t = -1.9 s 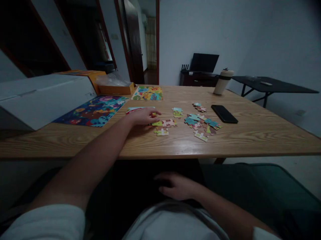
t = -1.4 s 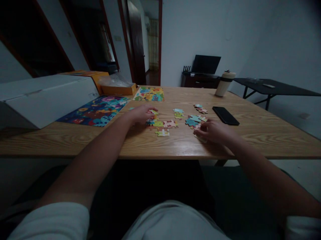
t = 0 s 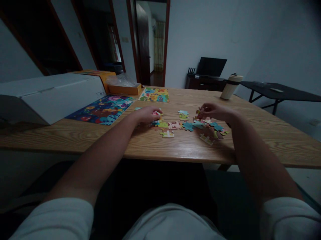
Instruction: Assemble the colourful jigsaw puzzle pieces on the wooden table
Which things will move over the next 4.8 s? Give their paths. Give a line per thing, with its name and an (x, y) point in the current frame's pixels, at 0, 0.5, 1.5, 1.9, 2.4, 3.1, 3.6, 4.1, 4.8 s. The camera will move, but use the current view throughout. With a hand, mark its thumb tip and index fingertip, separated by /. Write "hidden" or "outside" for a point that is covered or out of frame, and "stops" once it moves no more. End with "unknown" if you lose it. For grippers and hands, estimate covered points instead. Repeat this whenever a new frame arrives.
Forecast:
pale pink jigsaw piece: (174, 125) (174, 125) (174, 125) (174, 125) (174, 125) (174, 125) (173, 124) (195, 106) (196, 112)
pink and yellow jigsaw piece: (199, 111) (162, 113) (165, 119) stops
left hand: (160, 117)/(161, 114) (160, 118)/(161, 116) (159, 124)/(163, 124) (160, 118)/(162, 117) (163, 124)/(167, 122) (164, 130)/(166, 123) (163, 130)/(168, 125) (161, 128)/(164, 126) (156, 116)/(156, 114)
right hand: (196, 115)/(198, 114) (166, 116)/(163, 114) (168, 124)/(165, 123) (180, 104)/(176, 103) unknown

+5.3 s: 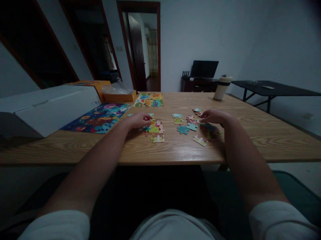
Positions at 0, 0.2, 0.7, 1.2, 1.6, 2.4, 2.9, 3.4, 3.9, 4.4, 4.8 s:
pink patterned jigsaw piece: (200, 115) (200, 115) (199, 114) (193, 111) (169, 124) (164, 122) (162, 124) (159, 121) (158, 122) stops
left hand: (152, 123)/(152, 120) (152, 124)/(152, 120) (152, 123)/(152, 120) (152, 123)/(153, 120) (158, 126)/(159, 123) (159, 127)/(160, 125) (159, 128)/(162, 128) (159, 128)/(159, 118) (160, 127)/(162, 123) stops
right hand: (201, 121)/(200, 119) (201, 125)/(202, 124) (197, 115)/(201, 112) (191, 115)/(189, 108) (170, 128)/(167, 125) (170, 125)/(167, 123) (168, 126)/(164, 127) (167, 122)/(165, 121) (166, 123)/(162, 123) stops

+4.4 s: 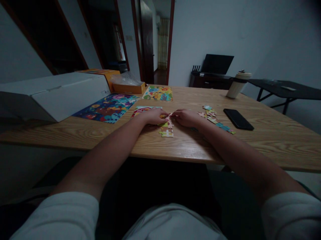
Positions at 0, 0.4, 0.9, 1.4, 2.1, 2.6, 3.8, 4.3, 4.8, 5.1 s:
pink patterned jigsaw piece: (169, 116) (168, 116) (168, 117) (182, 118) (185, 121) (185, 121) (185, 121) (185, 121) (174, 124) (173, 126)
right hand: (176, 117)/(170, 117) (175, 119)/(171, 118) (175, 118)/(170, 118) (184, 122)/(181, 118) (209, 116)/(210, 108) (190, 113)/(187, 105) (187, 117)/(182, 115) (187, 122)/(187, 121) (174, 127)/(177, 126) (181, 131)/(178, 125)

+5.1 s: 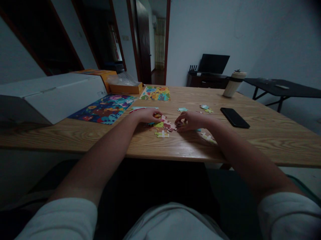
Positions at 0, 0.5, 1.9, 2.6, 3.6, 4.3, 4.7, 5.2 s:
pink patterned jigsaw piece: (171, 126) (174, 123) (174, 124) (185, 117) stops
cream and green jigsaw piece: hidden hidden hidden hidden hidden hidden (211, 116) (191, 110)
right hand: (179, 131)/(176, 125) (173, 127)/(174, 122) (179, 128)/(175, 121) (203, 96)/(203, 98) (208, 119)/(211, 117) (210, 112)/(212, 111) (208, 117)/(212, 117) (192, 115)/(193, 114)

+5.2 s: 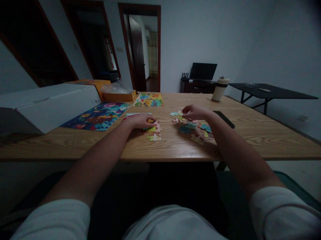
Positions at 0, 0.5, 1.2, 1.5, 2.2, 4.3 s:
cream and green jigsaw piece: (182, 115) (164, 136) (166, 138) (165, 136) (162, 137) hidden
right hand: (183, 119)/(184, 118) (165, 141)/(169, 137) (173, 142)/(165, 136) (170, 142)/(165, 135) (166, 141)/(161, 141) (195, 131)/(193, 127)

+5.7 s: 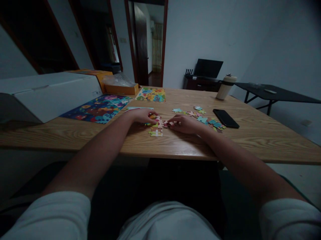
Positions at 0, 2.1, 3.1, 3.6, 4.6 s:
reddish pink jigsaw piece: (167, 124) (189, 123) (198, 126) hidden hidden
red and yellow jigsaw piece: hidden hidden (186, 107) (170, 114) (161, 119)
left hand: (156, 124)/(159, 117) (157, 121)/(157, 116) (156, 120)/(157, 116) (159, 118)/(160, 115) (158, 123)/(161, 120)
right hand: (171, 127)/(167, 124) (190, 123)/(186, 124) (185, 107)/(184, 99) (171, 113)/(166, 112) (165, 118)/(162, 118)

